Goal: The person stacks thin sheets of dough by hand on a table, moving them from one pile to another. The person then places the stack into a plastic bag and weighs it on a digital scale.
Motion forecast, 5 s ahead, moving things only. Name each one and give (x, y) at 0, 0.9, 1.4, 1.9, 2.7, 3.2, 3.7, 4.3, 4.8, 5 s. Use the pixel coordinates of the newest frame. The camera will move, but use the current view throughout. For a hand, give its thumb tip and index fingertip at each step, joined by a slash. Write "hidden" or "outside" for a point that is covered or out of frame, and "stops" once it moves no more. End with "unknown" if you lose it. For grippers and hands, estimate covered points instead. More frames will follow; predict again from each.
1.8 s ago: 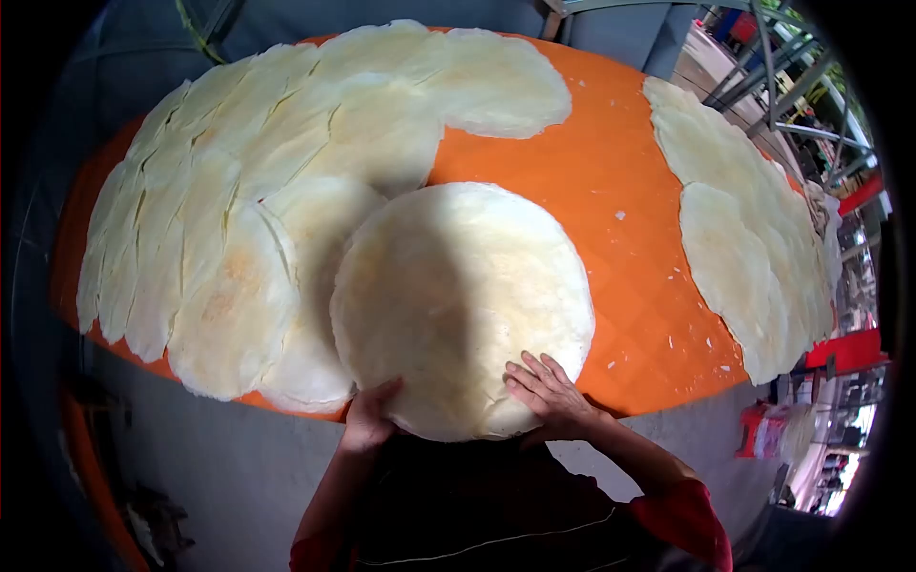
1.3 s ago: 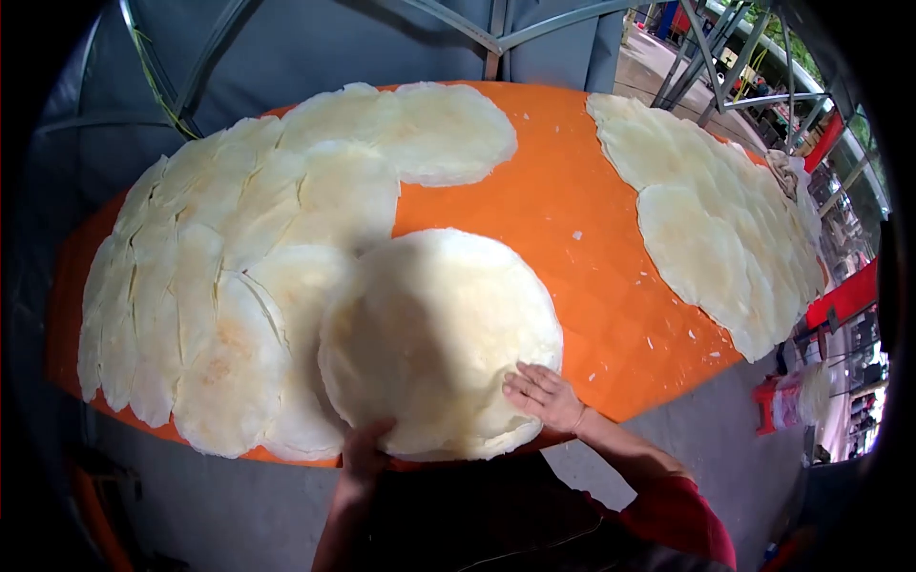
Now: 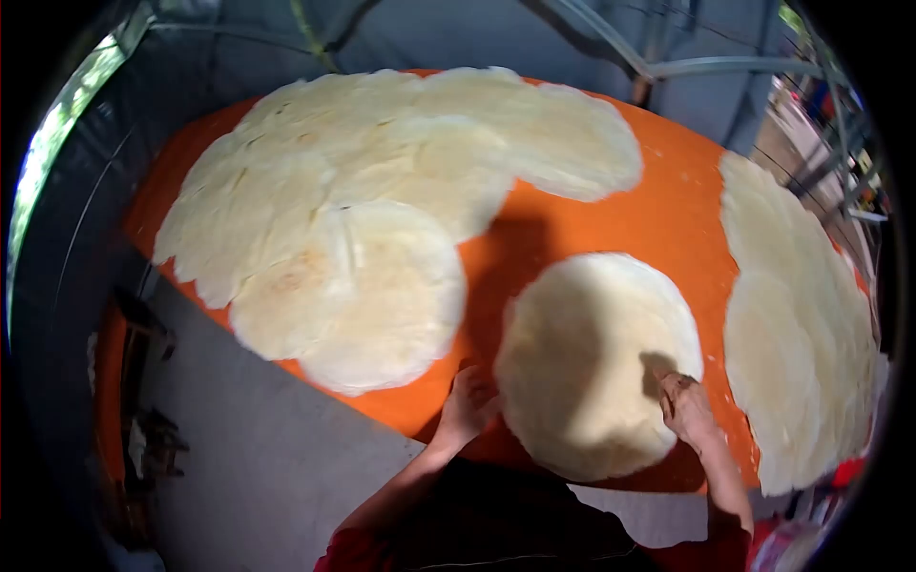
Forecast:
browned round dough sheets: (298, 286) (280, 278) (297, 270) (291, 230) (275, 284) (308, 290) (291, 288) (321, 278) (332, 290) (330, 294)
pale round dough sheets: (437, 179) (437, 179) (437, 179) (437, 179) (437, 179) (437, 179) (437, 179) (437, 179) (438, 163) (394, 93)
left hand: (495, 400)/(478, 371) (252, 347)/(262, 327) (283, 325)/(290, 301) (313, 349)/(320, 341) (261, 329)/(282, 316) (308, 370)/(310, 357) (310, 356)/(319, 356) (290, 332)/(287, 315) (285, 341)/(281, 326) (277, 343)/(268, 329)
right hand: (668, 394)/(662, 381) (394, 295)/(358, 275) (295, 349)/(309, 302) (332, 84)/(340, 79) (297, 360)/(293, 331) (326, 366)/(315, 344) (342, 249)/(336, 239) (375, 316)/(375, 298) (439, 154)/(433, 154) (374, 77)/(377, 77)

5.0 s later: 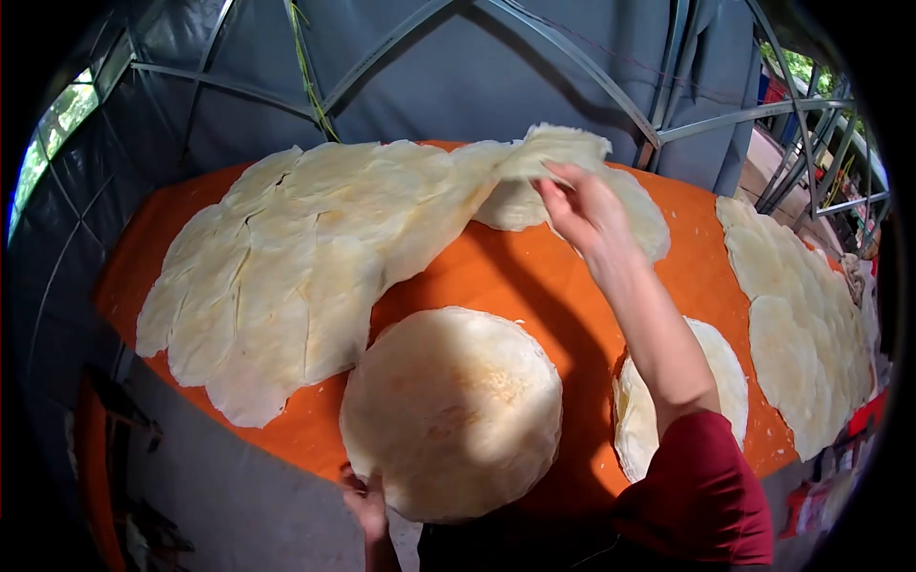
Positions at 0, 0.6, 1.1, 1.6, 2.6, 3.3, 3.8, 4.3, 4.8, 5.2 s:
browned round dough sheets: (451, 412) (357, 432) (357, 432) (357, 432) (319, 465) hidden hidden hidden hidden hidden
pale round dough sheets: (494, 179) (505, 390) (507, 377) (513, 335) (441, 396) (453, 416) (457, 410) (617, 392) (683, 413) (690, 404)
left hand: (373, 472)/(354, 458) (424, 452)/(420, 442) (453, 435)/(452, 427) (395, 437)/(398, 431) (341, 427)/(349, 428) (358, 407)/(342, 390) (364, 423)/(366, 401) (496, 376)/(495, 345) (633, 417)/(625, 383) (626, 403)/(612, 383)
right hand: (553, 173)/(545, 171) (548, 491)/(562, 463) (472, 457)/(473, 437) (643, 162)/(649, 164) (425, 488)/(421, 459) (550, 431)/(576, 430) (535, 446)/(542, 442) (690, 435)/(697, 416) (736, 440)/(745, 436) (758, 376)/(767, 366)

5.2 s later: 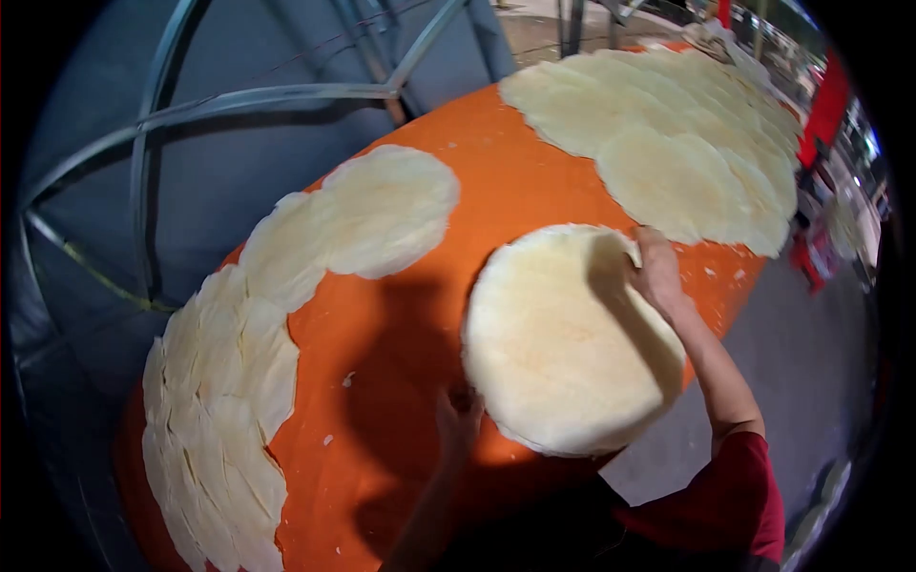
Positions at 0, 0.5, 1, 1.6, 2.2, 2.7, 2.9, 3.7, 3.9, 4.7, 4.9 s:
pale round dough sheets: (570, 339) (562, 318) stops
thin round dough sheets: (384, 210) (383, 203) (402, 313) (372, 337) (343, 418) (339, 429) (352, 451) (347, 460) stops
thin round dough sheets: (286, 253) (286, 253) (286, 253) (286, 253) (286, 253) (286, 253) (286, 253) (287, 248) (273, 248) (378, 353) (382, 353)
left hand: (482, 399)/(459, 386) (374, 484)/(370, 478) (369, 377)/(367, 351) (326, 439)/(320, 419) (310, 505)/(321, 494) (330, 513)/(328, 505) (329, 525)/(326, 517) (356, 545)/(349, 540) (324, 538)/(314, 533) (338, 422)/(339, 403) (344, 418)/(347, 411)
right hand: (629, 263)/(633, 245) (396, 251)/(388, 242) (397, 391)/(370, 342) (350, 219)/(354, 218) (355, 492)/(339, 480) (340, 503)/(325, 488) (313, 397)/(312, 395) (298, 289)/(296, 285) (272, 261)/(272, 261) (350, 427)/(353, 403) (364, 416)/(369, 412)

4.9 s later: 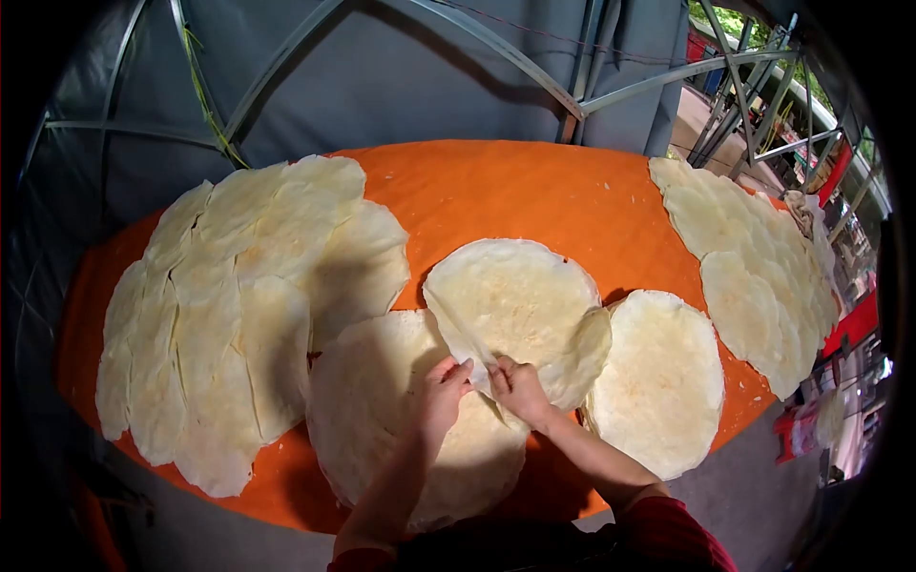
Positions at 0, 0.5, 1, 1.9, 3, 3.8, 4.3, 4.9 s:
thin round dough sheets: (515, 322) (439, 392) (407, 411) (418, 420) (458, 428) (669, 387) (652, 384) (640, 380)
left hand: (467, 365)/(471, 360) (345, 478)/(351, 477) (358, 491)/(363, 496) (335, 438)/(339, 432) (346, 407)/(345, 392) (621, 395)/(595, 369) (585, 374)/(580, 369) (395, 441)/(389, 433)
right hand: (491, 372)/(495, 370) (599, 201)/(583, 183) (413, 456)/(408, 446) (495, 476)/(513, 472) (537, 468)/(535, 451) (728, 387)/(736, 377) (712, 395)/(715, 391) (717, 352)/(718, 334)

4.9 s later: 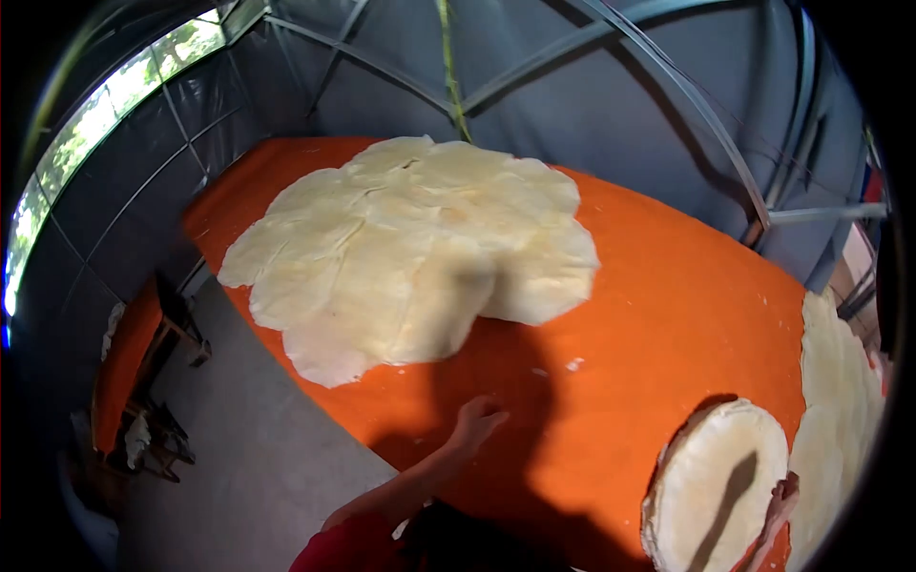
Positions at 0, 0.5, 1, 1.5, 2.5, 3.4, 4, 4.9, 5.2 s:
thin round dough sheets: (258, 255) (258, 255) (258, 255) (262, 260) (261, 228) (253, 212) (253, 219) (250, 232) (234, 219)
thin round dough sheets: (293, 290) (293, 290) (293, 290) (293, 290) (293, 290) (293, 290) (293, 290) (282, 270) (271, 259)
left hand: (509, 415)/(507, 407) (263, 428)/(264, 422) (195, 425)/(197, 423) (170, 361)/(173, 360) (222, 231)/(228, 227) (229, 218)/(234, 216) (218, 225)/(224, 225) (220, 218)/(221, 219) (222, 219)/(224, 217)
right hand: (778, 489)/(788, 472) (357, 344)/(362, 314) (307, 285)/(311, 283) (265, 239)/(266, 234) (218, 234)/(225, 233) (253, 176)/(254, 175) (224, 231)/(224, 230) (222, 255)/(228, 244) (220, 229)/(220, 229)

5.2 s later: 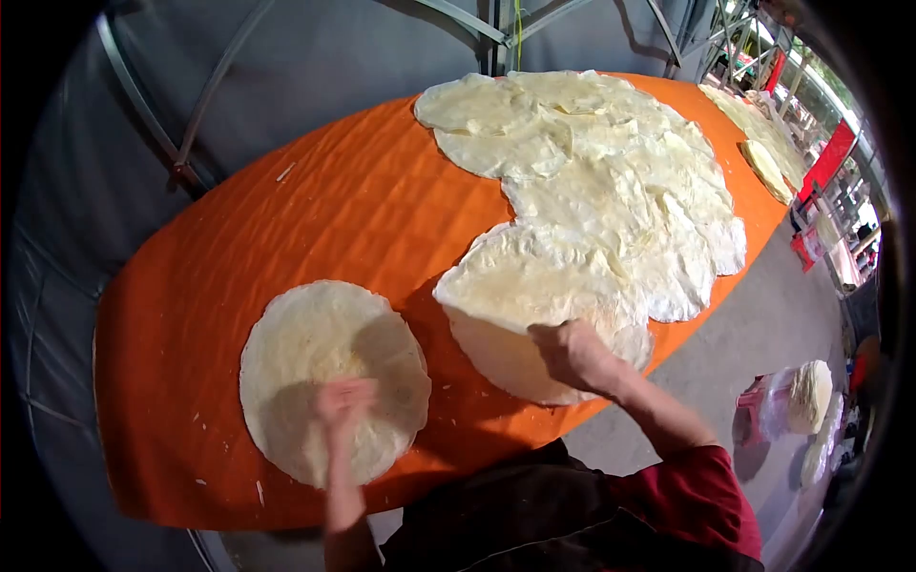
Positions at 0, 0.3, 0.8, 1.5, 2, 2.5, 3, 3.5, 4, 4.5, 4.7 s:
thin round dough sheets: (541, 312) (537, 318) (567, 266) (566, 277) (537, 293) (333, 383) (330, 378) (339, 377) stops
thin round dough sheets: (570, 207) (570, 207) (570, 207) (570, 207) (570, 207) (570, 207) (592, 191) (639, 247) (640, 262) (622, 273) (668, 241)
left hand: (361, 394)/(349, 388) (487, 365)/(453, 346) (494, 369)/(455, 320) (462, 327)/(463, 328) (470, 289)/(460, 264) (309, 470)/(270, 469) (289, 462)/(272, 464) (551, 345)/(528, 324) (543, 329)/(534, 318) (507, 355)/(509, 353) (502, 360)/(503, 354)
right hand: (547, 345)/(546, 342) (588, 279)/(585, 281) (699, 148)/(689, 141) (592, 315)/(584, 284) (571, 382)/(567, 355) (400, 425)/(373, 407) (578, 255)/(577, 234) (591, 352)/(578, 341) (589, 345)/(582, 326) (640, 185)/(641, 183) (699, 89)/(700, 90)

